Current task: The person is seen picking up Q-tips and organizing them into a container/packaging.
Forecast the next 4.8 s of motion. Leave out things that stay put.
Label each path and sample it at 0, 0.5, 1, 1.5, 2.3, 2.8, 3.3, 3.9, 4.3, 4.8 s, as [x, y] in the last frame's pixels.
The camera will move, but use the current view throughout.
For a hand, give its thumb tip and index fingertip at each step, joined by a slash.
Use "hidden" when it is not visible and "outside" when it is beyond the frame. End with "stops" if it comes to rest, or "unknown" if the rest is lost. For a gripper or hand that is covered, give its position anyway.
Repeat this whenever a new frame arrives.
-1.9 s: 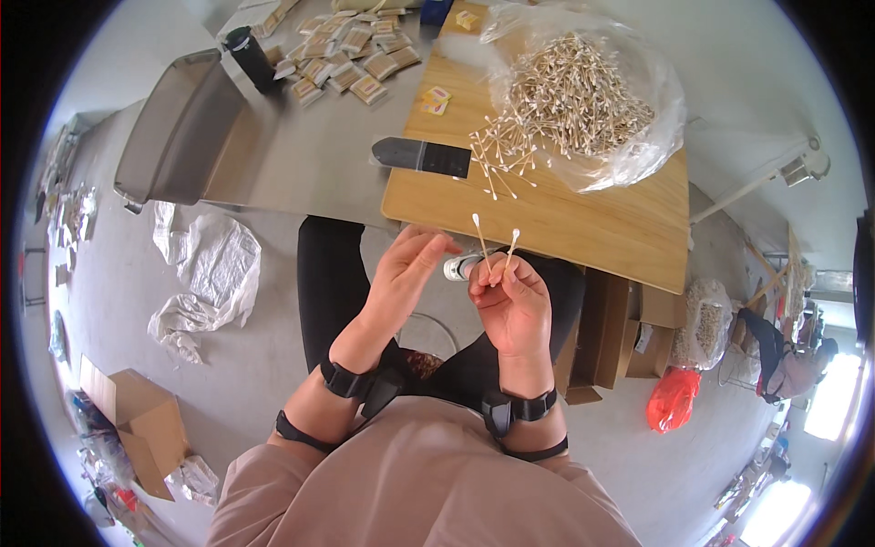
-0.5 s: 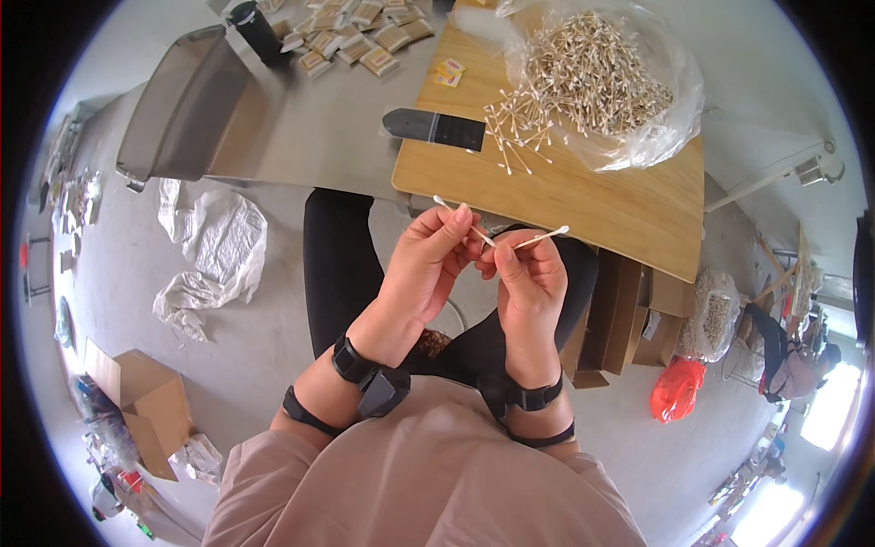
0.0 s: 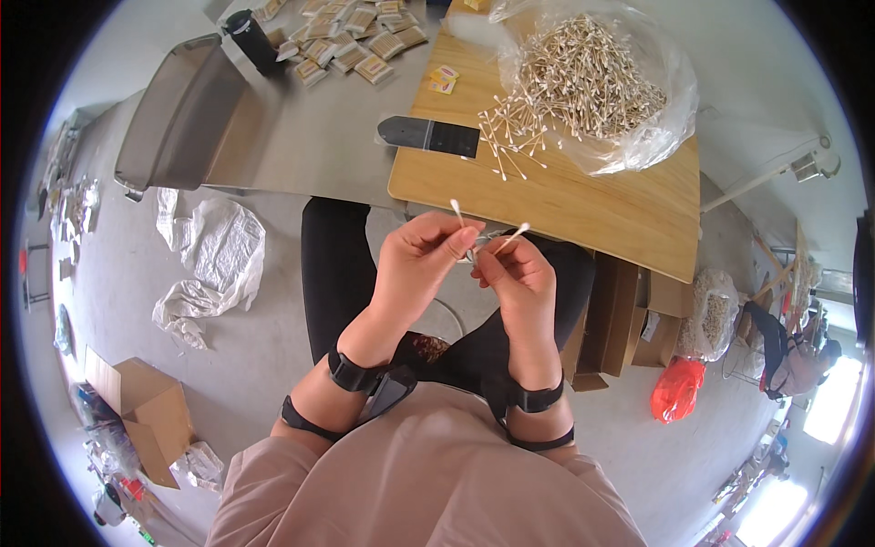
wooden cotton swab: [465, 231] [463, 234] [427, 203] hidden hidden hidden hidden hidden hidden hidden
wooden cotton swab: [505, 243] [483, 236] [436, 205] hidden hidden hidden hidden hidden hidden hidden
left hand: [469, 233]/[475, 227] [464, 239]/[464, 234] [421, 204]/[442, 203] [458, 265]/[457, 264] [433, 232]/[442, 219] [261, 196]/[301, 166] [286, 229]/[306, 213] [284, 231]/[305, 217] [286, 223]/[308, 209] [299, 210]/[324, 199]
right hand: [479, 255]/[481, 255] [466, 260]/[469, 252] [448, 262]/[452, 254] [471, 261]/[472, 262] [526, 259]/[538, 233] [545, 213]/[544, 204] [571, 233]/[562, 225] [571, 232]/[561, 224] [568, 232]/[558, 224] [578, 196]/[562, 189]

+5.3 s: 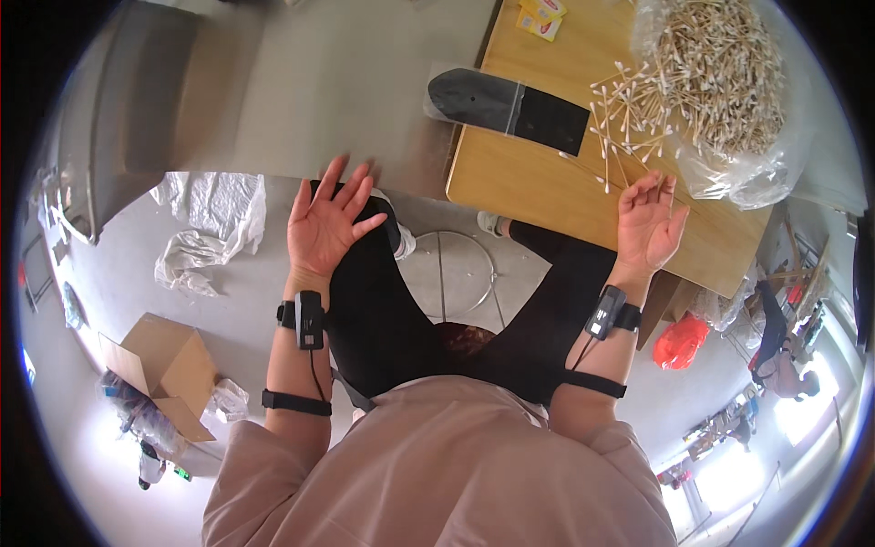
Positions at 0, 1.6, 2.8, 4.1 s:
left hand: [303, 182]/[344, 157] [342, 290]/[379, 287] [456, 263]/[480, 259] [556, 150]/[574, 121]
right hand: [691, 214]/[672, 178] [701, 223]/[679, 176] [649, 270]/[649, 266] [587, 160]/[599, 156]

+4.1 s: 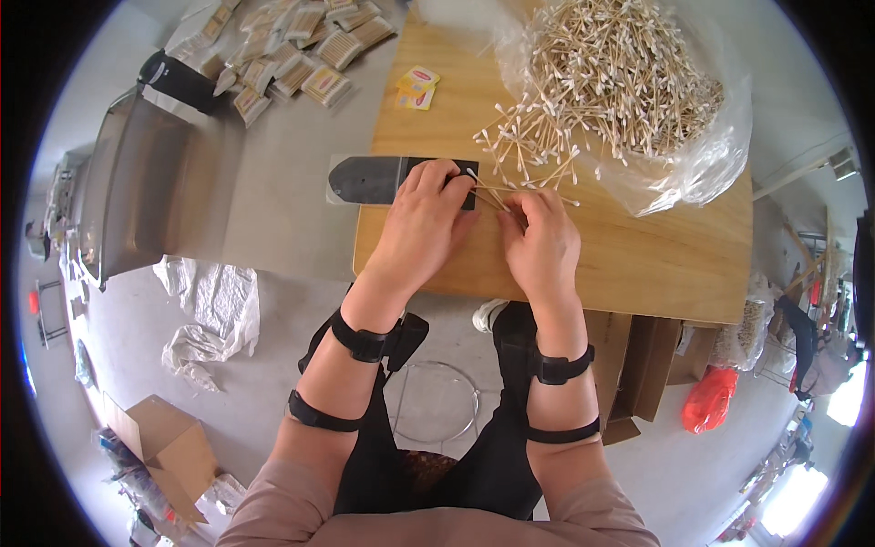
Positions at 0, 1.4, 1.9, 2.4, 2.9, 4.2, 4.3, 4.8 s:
bunch of wooden cotton swabs: [489, 196] [476, 214] [463, 216] [469, 220] [469, 217] [469, 217] [467, 215] [480, 214]
left hand: [465, 213]/[471, 178] [455, 207]/[455, 203] [431, 170]/[455, 159] [435, 174]/[466, 162] [430, 177]/[454, 161] [435, 176]/[463, 159] [433, 175]/[462, 158] [467, 192]/[480, 171]
right hand: [504, 215]/[513, 207] [534, 211]/[538, 207] [499, 212]/[494, 207] [499, 197]/[505, 193] [508, 206]/[510, 199] [506, 197]/[506, 194] [503, 195]/[502, 190] [541, 202]/[542, 194]

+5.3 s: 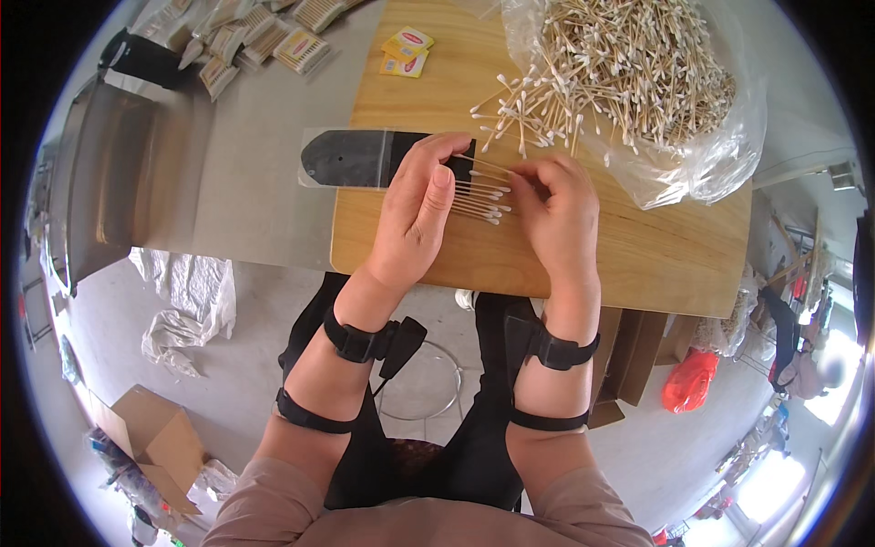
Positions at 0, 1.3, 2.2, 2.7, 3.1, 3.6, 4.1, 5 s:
bunch of wooden cotton swabs: [476, 197] [474, 198] [475, 198] [469, 197] [472, 197] [473, 196] [482, 199] [454, 193]
left hand: [451, 168]/[465, 141] [440, 163]/[461, 138] [447, 166]/[464, 146] [431, 157]/[455, 139] [437, 160]/[458, 138] [441, 163]/[462, 139] [471, 180]/[473, 145] [380, 151]/[442, 122]
right hand: [520, 179]/[523, 173] [518, 179]/[514, 169] [545, 165]/[549, 161] [514, 171]/[518, 167] [509, 174]/[513, 169] [518, 188]/[522, 181] [515, 177]/[513, 173] [523, 161]/[477, 145]

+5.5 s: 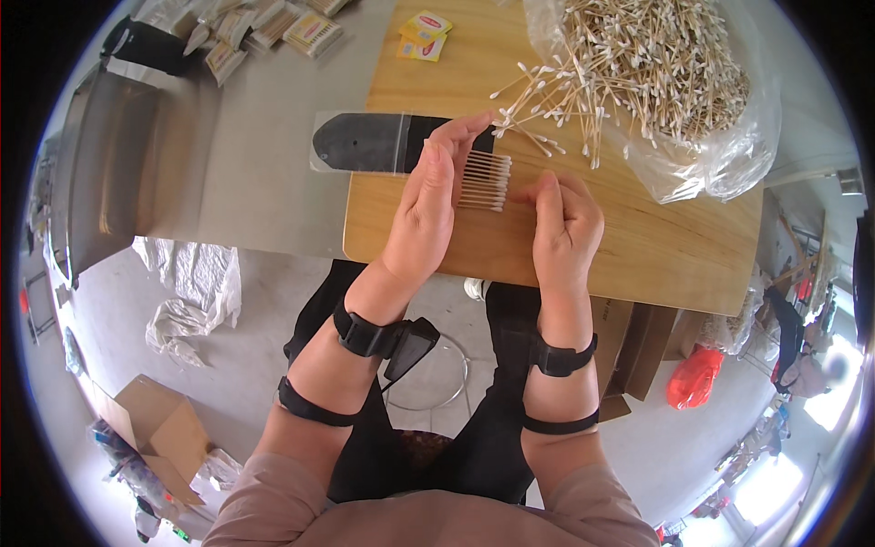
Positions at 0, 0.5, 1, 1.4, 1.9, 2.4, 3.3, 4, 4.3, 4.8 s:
bunch of wooden cotton swabs: [481, 181] [482, 182] [481, 182] [482, 183] [481, 183] [481, 183] [465, 164] [445, 148] [433, 146] [409, 145]
left hand: [427, 142]/[486, 117] [427, 141]/[488, 116] [430, 141]/[489, 118] [433, 141]/[490, 119] [431, 139]/[490, 119] [433, 139]/[490, 121] [417, 149]/[402, 135] [397, 154]/[379, 155] [398, 154]/[377, 162] [388, 136]/[376, 135]
right hand: [551, 171]/[523, 193] [525, 183]/[516, 209] [529, 178]/[518, 200] [528, 176]/[518, 196] [532, 171]/[519, 188] [532, 167]/[520, 181] [477, 188]/[498, 136] [457, 171]/[471, 117] [442, 166]/[459, 112] [406, 171]/[425, 113]

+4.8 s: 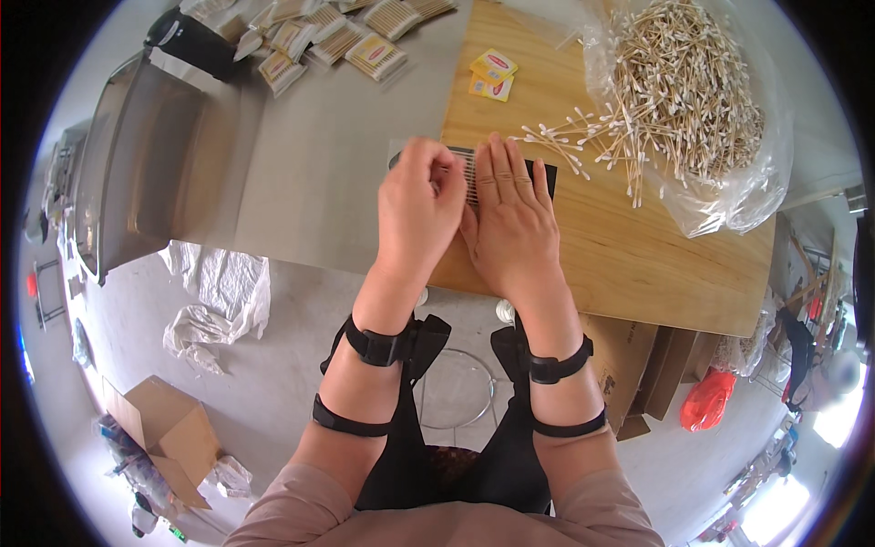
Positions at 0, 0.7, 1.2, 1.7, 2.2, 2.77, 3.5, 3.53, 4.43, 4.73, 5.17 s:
bunch of wooden cotton swabs: [468, 176] [461, 176] [459, 177] [467, 180] [439, 175] stops
small bunch of wooden cotton swabs: hidden hidden hidden hidden [537, 191] [545, 195] [548, 187] [547, 188] [554, 206] stops
left hand: [454, 167]/[444, 166] [377, 135]/[424, 107] [386, 138]/[424, 103] [421, 124]/[475, 114] [513, 164]/[520, 143] [532, 201]/[528, 179] [533, 190]/[533, 179] [534, 189]/[534, 178] [535, 183]/[551, 169] [536, 184]/[548, 167] [540, 188]/[544, 177]
right hand: [468, 201]/[488, 148] [456, 222]/[505, 161] [473, 204]/[514, 151] [566, 176]/[574, 155] [569, 205]/[573, 199] [588, 196]/[595, 188] [595, 194]/[602, 190] [594, 193]/[602, 188] [586, 195]/[588, 193] [584, 197]/[586, 195] [581, 202]/[584, 195]

